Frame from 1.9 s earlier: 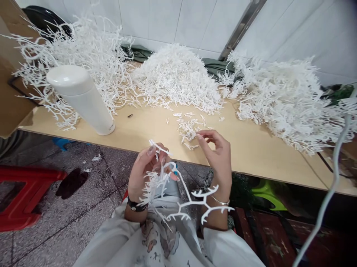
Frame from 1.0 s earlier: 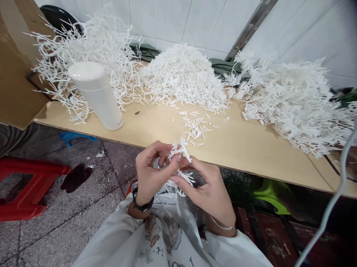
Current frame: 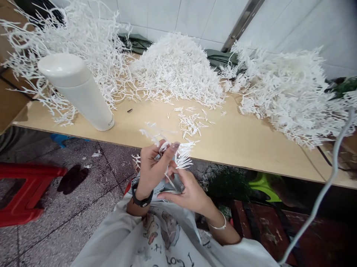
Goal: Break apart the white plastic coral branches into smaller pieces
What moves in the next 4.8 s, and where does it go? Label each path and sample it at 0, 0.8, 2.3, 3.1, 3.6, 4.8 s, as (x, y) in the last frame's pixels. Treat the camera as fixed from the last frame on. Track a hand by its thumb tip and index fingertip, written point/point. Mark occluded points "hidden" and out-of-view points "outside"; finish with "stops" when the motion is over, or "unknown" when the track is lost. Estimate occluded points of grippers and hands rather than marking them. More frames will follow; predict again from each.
white plastic coral branch, mostly stripped: (169, 159) (179, 174) (177, 175) (168, 176) (176, 181) (166, 172)
left hand: (175, 146)/(170, 161) (187, 153)/(188, 161) (172, 150)/(170, 180) (181, 155)/(173, 185) (190, 163)/(175, 192) (178, 141)/(167, 169)
right hand: (159, 196)/(168, 179) (192, 157)/(194, 170) (273, 140)/(231, 157) (191, 156)/(190, 169) (206, 147)/(203, 167) (187, 155)/(187, 165)

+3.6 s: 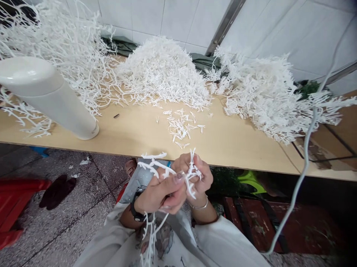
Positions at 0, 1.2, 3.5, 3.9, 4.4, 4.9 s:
white plastic coral branch, mostly stripped: (165, 193) (154, 184) hidden hidden hidden hidden
small bunch of loose white coral bits: (181, 126) (181, 126) (181, 126) (181, 126) (182, 125) (179, 109)
left hand: (177, 173)/(164, 205) (165, 150)/(156, 179) (150, 138)/(152, 126) (147, 127)/(152, 125) (149, 130)/(152, 122) (126, 113)/(142, 109)
right hand: (193, 155)/(191, 174) (174, 164)/(175, 173) (54, 70)/(53, 66) outside/(52, 25) (187, 147)/(174, 129) (172, 113)/(161, 111)

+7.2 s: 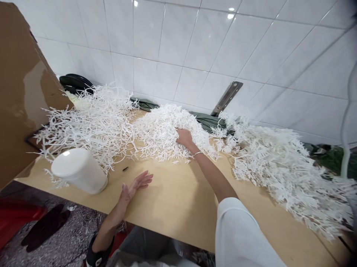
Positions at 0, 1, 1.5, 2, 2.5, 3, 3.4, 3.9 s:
handful of white coral bits: hidden hidden hidden (180, 127) (182, 126) (191, 100) (183, 123) hidden
left hand: (124, 181)/(148, 172) (140, 200)/(157, 188) (147, 206)/(163, 195) (147, 209)/(163, 197) (148, 206)/(163, 196) (149, 207)/(164, 196) stops
right hand: (175, 137)/(177, 132) (188, 149)/(192, 123) (175, 139)/(176, 122) (175, 136)/(178, 123) (177, 133)/(179, 124) (187, 111)/(191, 103) (176, 138)/(181, 124) (195, 121)/(195, 111)

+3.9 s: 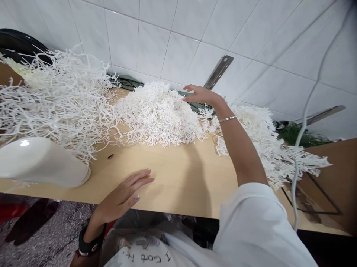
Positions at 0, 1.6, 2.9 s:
left hand: (141, 195)/(153, 180) (142, 194)/(154, 181) (137, 188)/(148, 175)

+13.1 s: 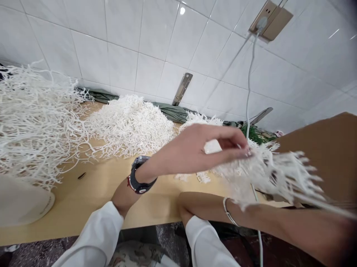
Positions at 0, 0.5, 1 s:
leafy white plastic coral branch: (273, 174) (235, 141) (185, 182)
left hand: (252, 152)/(246, 160) (152, 69)/(150, 77) (146, 68)/(157, 69)

